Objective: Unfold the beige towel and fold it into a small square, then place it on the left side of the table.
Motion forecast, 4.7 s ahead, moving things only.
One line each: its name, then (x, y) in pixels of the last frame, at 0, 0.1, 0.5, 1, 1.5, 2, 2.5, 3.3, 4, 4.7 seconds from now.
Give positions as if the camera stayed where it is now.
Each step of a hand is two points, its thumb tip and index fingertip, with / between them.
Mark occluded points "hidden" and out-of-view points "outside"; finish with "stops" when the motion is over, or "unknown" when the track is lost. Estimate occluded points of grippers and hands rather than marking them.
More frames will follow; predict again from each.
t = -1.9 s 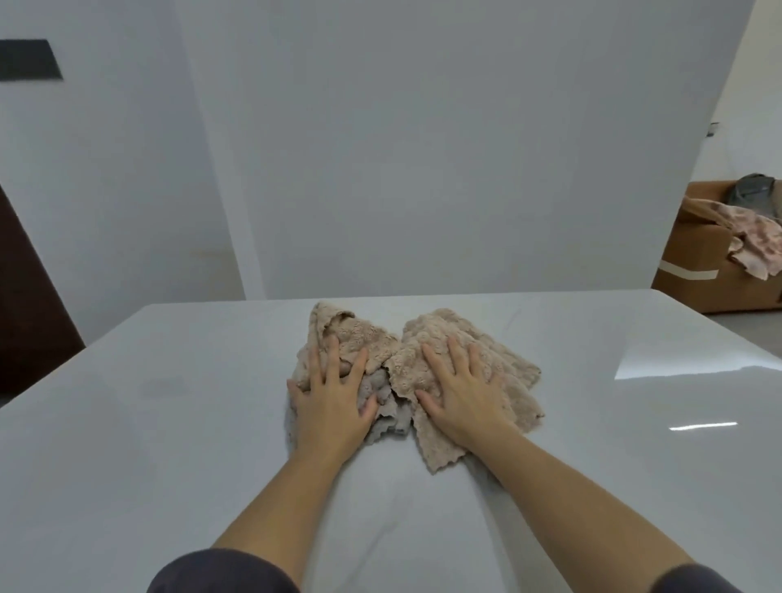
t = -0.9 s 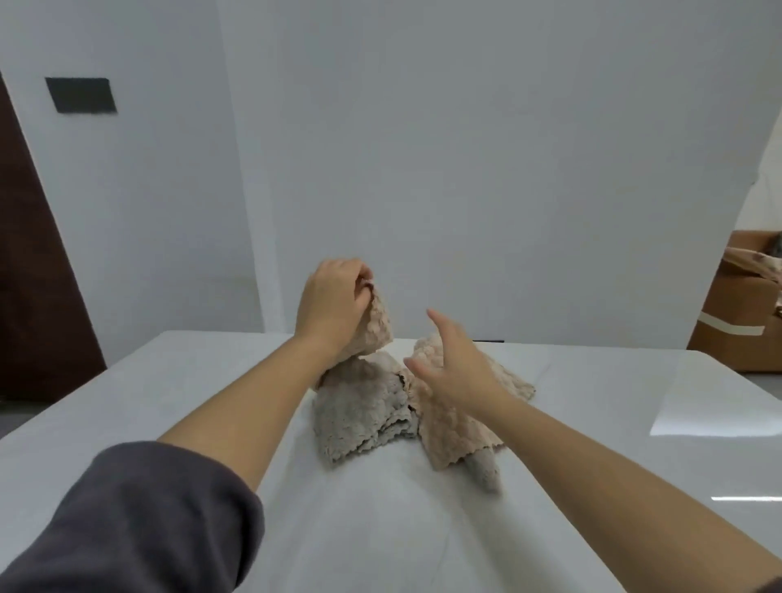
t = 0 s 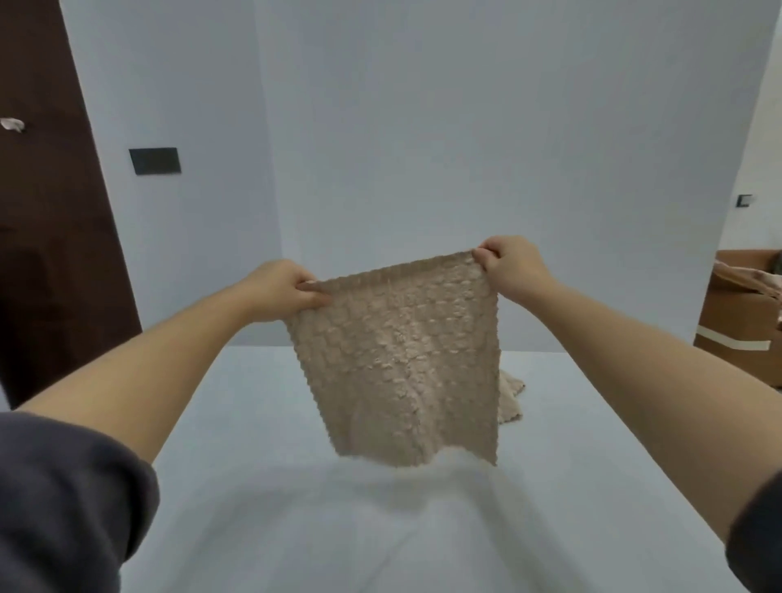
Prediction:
beige textured towel: (403, 361) (396, 328) (408, 420) (407, 530) (404, 521) stops
left hand: (333, 300)/(307, 312) (324, 273)/(305, 291) (330, 434)/(330, 448) (345, 513)/(345, 533) (398, 466)/(388, 438) (393, 465)/(382, 435) (420, 505)/(411, 460) (366, 545)/(347, 491) (366, 544)/(347, 495) (392, 469)/(382, 440)
right hand: (477, 246)/(472, 263) (478, 235)/(473, 251) (496, 421)/(499, 437) (481, 486)/(492, 516) (412, 463)/(416, 437) (413, 462)/(420, 433) (417, 461)/(425, 435) (417, 455)/(426, 428) (393, 562)/(396, 508) (416, 469)/(425, 439)

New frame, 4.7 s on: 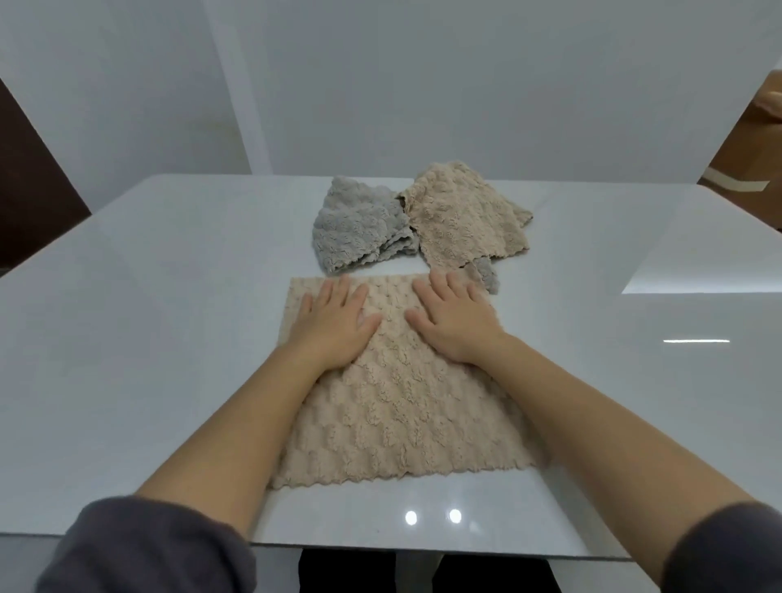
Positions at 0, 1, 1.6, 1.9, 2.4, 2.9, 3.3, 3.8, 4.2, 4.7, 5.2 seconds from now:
beige textured towel: (398, 367) (398, 367) (398, 367) (400, 363) (399, 329) (391, 308) (392, 307) (389, 302) (391, 281) stops
left hand: (380, 308)/(366, 277) (324, 317)/(306, 285) (325, 474)/(314, 459) (274, 443)/(297, 428) (288, 303)/(295, 317) (303, 285)/(304, 280) (300, 297)/(306, 290) (297, 282)/(312, 267) (284, 258)/(292, 266) (296, 261)/(300, 276) (290, 262)/(296, 277)
right hand: (407, 308)/(417, 276) (437, 315)/(449, 281) (468, 460)/(465, 437) (516, 416)/(488, 410) (482, 292)/(481, 301) (456, 281)/(460, 280) (454, 291)/(462, 286) (455, 289)/(451, 260) (474, 251)/(481, 262) (471, 246)/(477, 269) (473, 255)/(476, 263)

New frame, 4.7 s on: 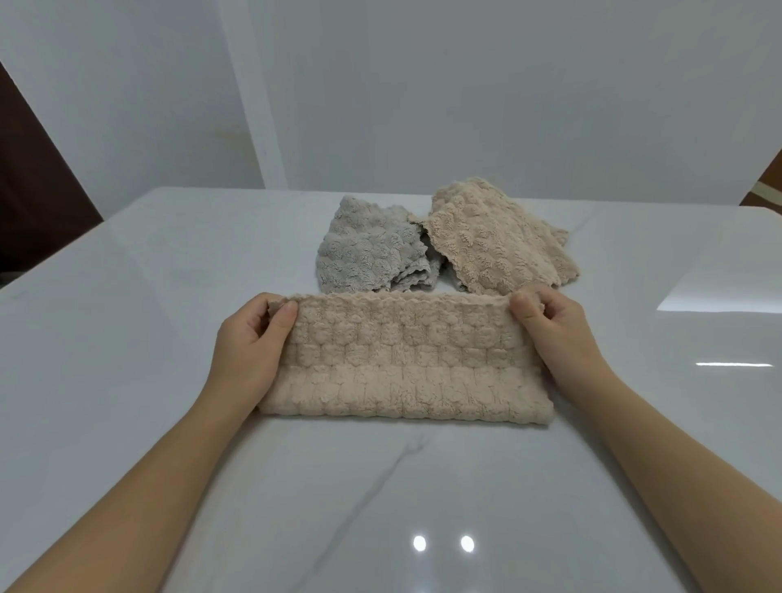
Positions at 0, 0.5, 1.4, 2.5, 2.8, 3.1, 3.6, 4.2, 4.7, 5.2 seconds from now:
beige textured towel: (406, 358) (408, 355) (427, 414) (420, 482) (439, 491) (413, 507) stops
left hand: (292, 303)/(296, 321) (286, 303)/(291, 321) (244, 297)/(259, 322) (285, 360)/(271, 374) (386, 356)/(371, 299) (424, 409)/(399, 355) (317, 405)/(294, 359) (312, 406)/(292, 361) (380, 393)/(354, 329) (391, 402)/(367, 351)
right hand: (503, 293)/(508, 318) (504, 303)/(507, 311) (558, 272)/(576, 330) (522, 352)/(544, 376) (512, 359)/(539, 332) (518, 359)/(542, 341) (437, 355)/(448, 298) (418, 406)/(434, 350) (473, 398)/(494, 347) (476, 399)/(496, 347)

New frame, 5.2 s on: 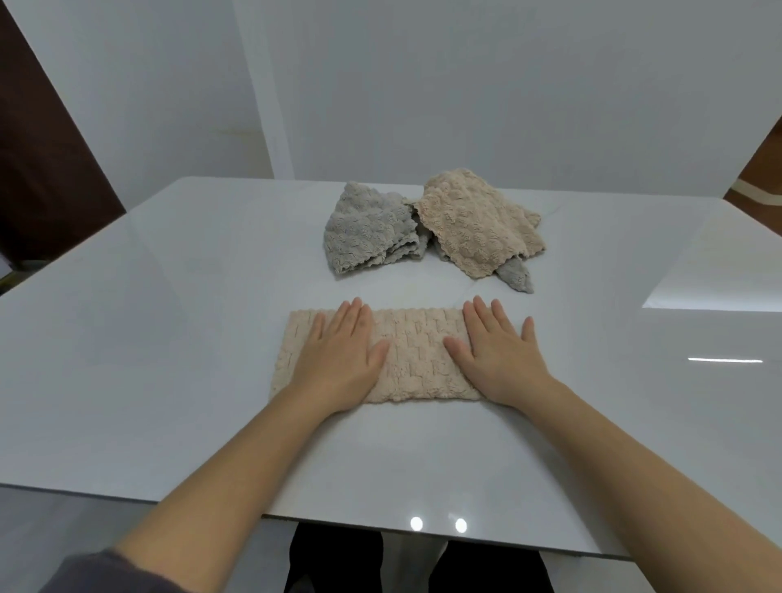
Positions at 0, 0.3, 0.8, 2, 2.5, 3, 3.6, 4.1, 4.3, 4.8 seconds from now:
beige textured towel: (403, 353) (403, 353) (403, 353) (383, 360) (347, 352) (305, 351) (391, 341) (382, 350) (377, 356) (378, 355)
left hand: (383, 336)/(365, 300) (327, 343)/(308, 307) (326, 343)/(306, 307) (291, 346)/(278, 343) (270, 339)/(266, 343) (299, 239)/(307, 272) (386, 329)/(372, 291) (366, 296)/(357, 275) (336, 310)/(340, 294) (350, 356)/(346, 351)
right hand: (449, 334)/(469, 299) (452, 328)/(473, 296) (359, 340)/(370, 302) (395, 335)/(409, 293) (359, 341)/(376, 305) (370, 278)/(353, 290) (417, 289)/(376, 311) (420, 307)/(436, 268) (391, 337)/(398, 287) (388, 322)/(405, 292)

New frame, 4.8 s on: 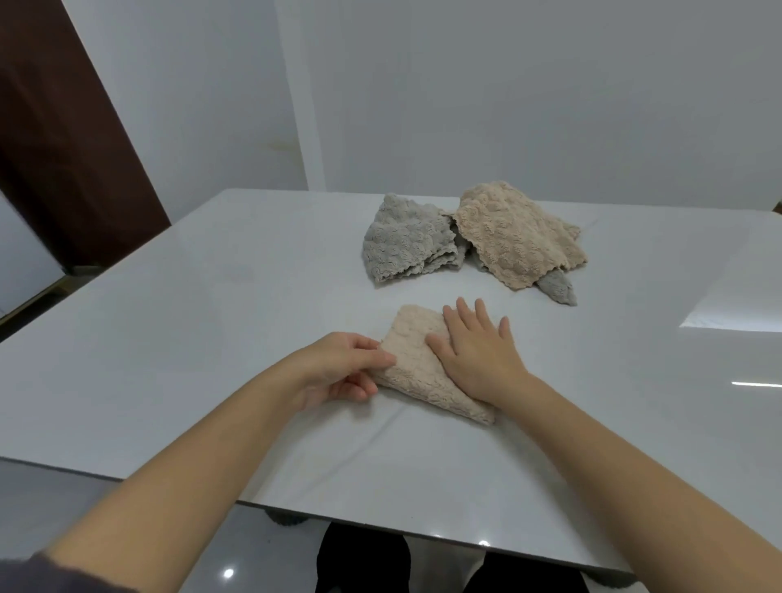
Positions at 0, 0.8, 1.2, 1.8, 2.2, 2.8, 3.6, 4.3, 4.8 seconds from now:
beige textured towel: (425, 362) (402, 347) (415, 344) (417, 339) (411, 334) (415, 338) (400, 345) stops
left hand: (395, 362)/(390, 358) (370, 343)/(350, 351) (407, 323)/(395, 293) (407, 325)/(396, 294) (405, 324)/(396, 295) (407, 325)/(396, 292) (309, 325)/(298, 271) (392, 339)/(371, 303) (392, 337)/(369, 303)
right hand: (431, 330)/(446, 301) (397, 318)/(408, 288) (432, 303)/(433, 279) (461, 330)/(449, 313) (428, 370)/(405, 353) (482, 322)/(467, 318) (465, 282)/(474, 304) (404, 336)/(405, 301) (405, 334)/(407, 300)

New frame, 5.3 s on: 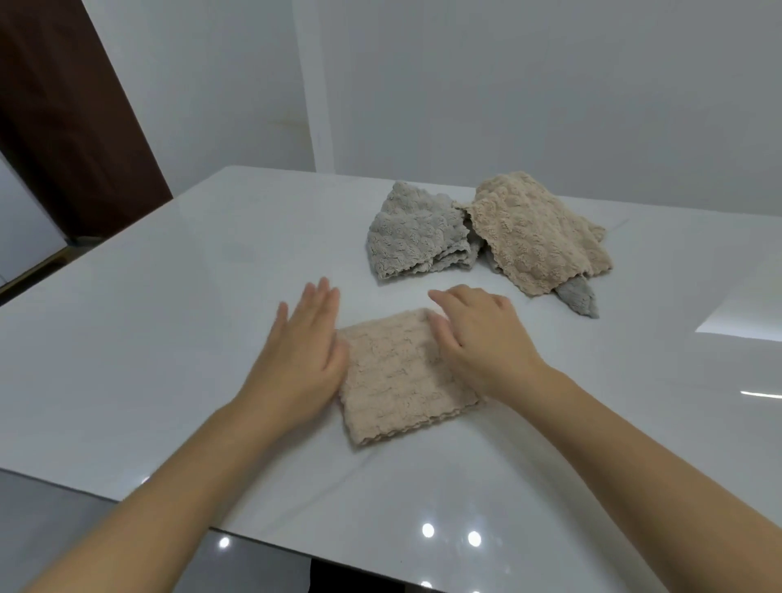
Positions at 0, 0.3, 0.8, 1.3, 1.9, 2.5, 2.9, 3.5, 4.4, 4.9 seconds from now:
beige textured towel: (402, 374) (402, 374) (402, 374) (402, 374) (402, 374) (402, 374) (402, 374) (411, 391) (222, 266) (175, 238)
left hand: (342, 330)/(331, 279) (397, 362)/(370, 312) (331, 323)/(318, 307) (388, 368)/(354, 323) (384, 373)/(357, 326) (379, 377)/(356, 328) (404, 364)/(398, 317) (351, 339)/(338, 323) (206, 229)/(211, 246) (147, 214)/(148, 224)
right hand: (438, 307)/(435, 290) (413, 354)/(409, 310) (418, 314)/(408, 286) (407, 359)/(401, 313) (401, 350)/(392, 305) (408, 356)/(414, 313) (416, 353)/(427, 312) (425, 329)/(417, 290) (275, 255)/(285, 252) (223, 223)/(226, 219)

